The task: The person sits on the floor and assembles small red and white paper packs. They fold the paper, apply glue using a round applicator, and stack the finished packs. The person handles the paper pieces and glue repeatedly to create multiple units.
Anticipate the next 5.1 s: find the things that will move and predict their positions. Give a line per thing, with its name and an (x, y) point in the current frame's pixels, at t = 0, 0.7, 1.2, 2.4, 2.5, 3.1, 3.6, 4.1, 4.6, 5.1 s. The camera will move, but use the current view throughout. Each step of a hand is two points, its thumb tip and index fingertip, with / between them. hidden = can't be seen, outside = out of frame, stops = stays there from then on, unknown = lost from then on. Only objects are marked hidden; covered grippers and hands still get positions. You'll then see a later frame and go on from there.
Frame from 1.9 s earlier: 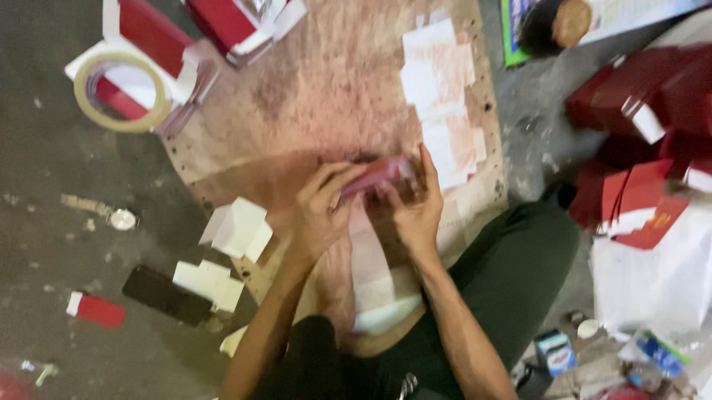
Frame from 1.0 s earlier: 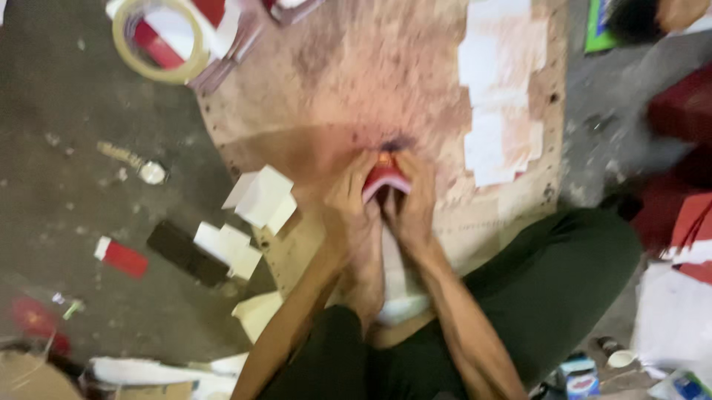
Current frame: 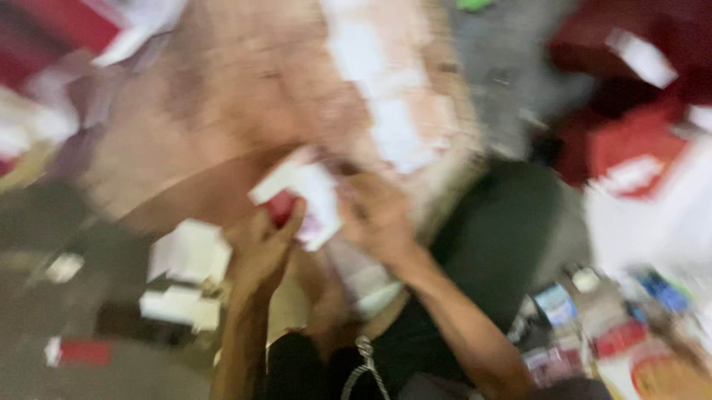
stack of red and white paper blanks: (298, 200) (331, 177) (345, 153) (331, 142) (334, 141) (331, 146) (327, 144) (325, 135) (345, 126) (340, 125)
round black glue applicator with wooden handle: (439, 15) (439, 15) (439, 15) (439, 15) (439, 15) (439, 15) (439, 15) (439, 15) outside outside
left hand: (311, 207)/(308, 219) (322, 195)/(315, 191) (335, 175)/(326, 165) (328, 197)/(336, 166) (329, 203)/(340, 173) (327, 207)/(338, 183) (338, 184)/(340, 151) (342, 176)/(341, 142) (336, 178)/(340, 146) (339, 168)/(340, 139)
right hand: (335, 195)/(338, 180) (339, 181)/(348, 175) (351, 164)/(384, 139) (342, 157)/(383, 113) (344, 153)/(382, 104) (342, 154)/(367, 98) (370, 153)/(393, 107) (367, 130)/(398, 67) outside outside

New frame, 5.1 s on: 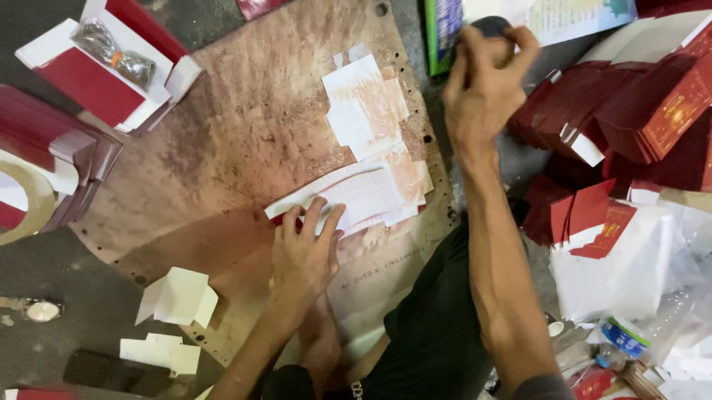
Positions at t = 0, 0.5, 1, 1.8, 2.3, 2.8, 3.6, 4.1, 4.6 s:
stack of red and white paper blanks: (339, 198) (338, 203) (334, 204) (333, 211) (342, 206) (333, 203) (329, 205) (324, 205) (328, 222)
round black glue applicator with wooden handle: (486, 42) (492, 40) (493, 32) (368, 212) (362, 231) (371, 201) (500, 52) (376, 221) (332, 199)
left hand: (337, 236)/(339, 211) (337, 241)/(339, 215) (336, 238)/(336, 206) (337, 249)/(300, 203) (339, 248)/(303, 197) (336, 242)/(310, 201) (318, 254)/(342, 217) (327, 237)/(281, 196) (326, 257)/(304, 209)
right hand: (463, 60)/(464, 45) (460, 91)/(438, 59) (495, 43)/(524, 15) (368, 217)/(381, 183) (353, 235)/(362, 206) (370, 224)/(380, 199) (501, 54)/(520, 49) (361, 224)/(371, 194) (337, 225)/(349, 199)

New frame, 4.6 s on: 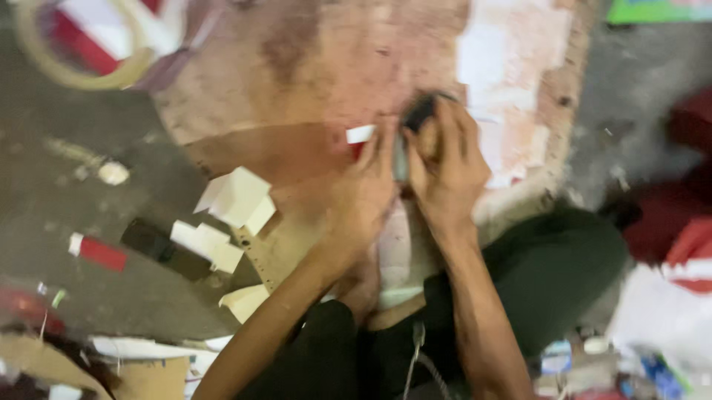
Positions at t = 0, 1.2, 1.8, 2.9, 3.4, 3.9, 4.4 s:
stack of red and white paper blanks: (400, 150) (396, 127) (406, 136) (414, 132) (398, 138) stops
round black glue applicator with wooden handle: (426, 122) (521, 142) (507, 132) (422, 173) (443, 152) (476, 159) (464, 163)
left hand: (385, 188)/(379, 126) (372, 162)/(421, 132) (375, 176)/(420, 147) (392, 166)/(378, 100) (398, 182)/(391, 125) (368, 185)/(412, 156) (376, 170)/(415, 144)
right hand: (415, 156)/(444, 129) (492, 151)/(511, 114) (500, 127)/(561, 102) (404, 161)/(429, 130) (432, 172)/(448, 152) (461, 166)/(499, 152) (441, 163)/(484, 140)

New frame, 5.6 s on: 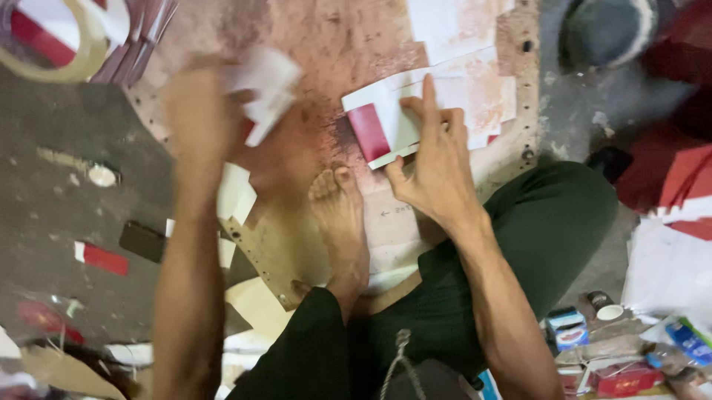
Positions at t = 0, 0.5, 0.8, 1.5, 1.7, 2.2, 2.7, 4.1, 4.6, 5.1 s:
stack of red and white paper blanks: (395, 117) (425, 103) (421, 113) (340, 202) (312, 201) (353, 183) (310, 177) (355, 159) (317, 148) (317, 150)
small stack of red and white paper blanks: (260, 94) (226, 101) stops
pile of folded red paper packs: hidden hidden hidden hidden hidden hidden hidden (381, 188) (351, 176) (358, 178)
left hand: (250, 98)/(242, 72) (401, 111)/(423, 49) (392, 92)/(411, 58) (319, 231)/(322, 195) (325, 212)/(304, 186) (336, 209)/(330, 182) (298, 213)/(292, 176) (346, 188)/(338, 161) (318, 182)/(305, 165) (312, 179)/(302, 163)
right hand: (393, 163)/(428, 77) (435, 128)/(469, 62) (495, 118)/(544, 72) (373, 213)/(371, 205) (353, 196)/(372, 198) (350, 199)/(361, 180) (403, 211)/(397, 197) (386, 163)/(386, 151) (369, 186)/(367, 169) (372, 195)/(371, 178)

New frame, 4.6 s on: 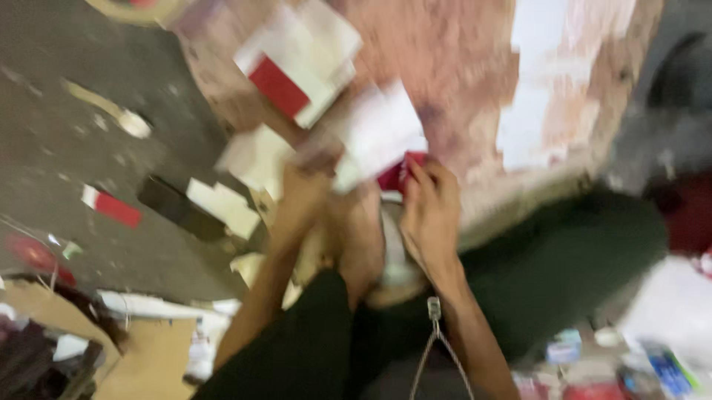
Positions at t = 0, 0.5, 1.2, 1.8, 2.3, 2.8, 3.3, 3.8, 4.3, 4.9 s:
stack of red and white paper blanks: (367, 136) (370, 137) (353, 127) (385, 172) (373, 157) (371, 144) (360, 137) (351, 138) (363, 139) (378, 174)
left hand: (361, 172)/(348, 151) (359, 167)/(348, 148) (356, 165)/(345, 151) (359, 170)/(342, 145) (359, 176)/(343, 153) (362, 171)/(337, 139) (360, 170)/(342, 144) (353, 173)/(341, 157) (339, 184)/(326, 159) (351, 178)/(333, 153)
right hand: (416, 188)/(417, 168) (415, 197)/(416, 179) (413, 190)/(414, 175) (429, 172)/(434, 146) (417, 178)/(414, 155) (415, 184)/(418, 165) (408, 198)/(414, 180) (406, 209)/(410, 194) (412, 271)/(412, 242) (407, 182)/(412, 159)

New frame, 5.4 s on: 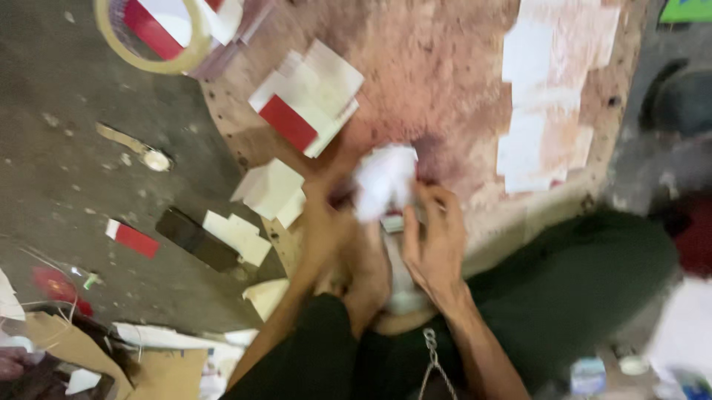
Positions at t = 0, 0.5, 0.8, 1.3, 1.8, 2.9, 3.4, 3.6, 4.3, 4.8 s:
stack of red and white paper blanks: (380, 181) (373, 168) (351, 151) (371, 158) (375, 169) (365, 172) (358, 184) (396, 197) (355, 144) (329, 155)
pile of folded red paper packs: (398, 200) (400, 193) (397, 178) hidden hidden (407, 170) (398, 201) (396, 196) (393, 181) (399, 172)
left hand: (354, 179)/(340, 162) (359, 177)/(345, 162) (350, 186)/(344, 177) (352, 179)/(334, 170) (357, 183)/(345, 170) (337, 191)/(327, 172) (324, 182)/(315, 165) (356, 180)/(345, 174) (365, 199)/(334, 173) (333, 169)/(328, 167)
right hand: (407, 197)/(418, 174) (408, 190)/(415, 171) (401, 209)/(406, 191) (400, 207)/(410, 188) (400, 204)/(411, 187) (400, 214)/(415, 186) (402, 212)/(415, 187) (412, 204)/(415, 183) (404, 207)/(411, 187) (407, 206)/(406, 181)

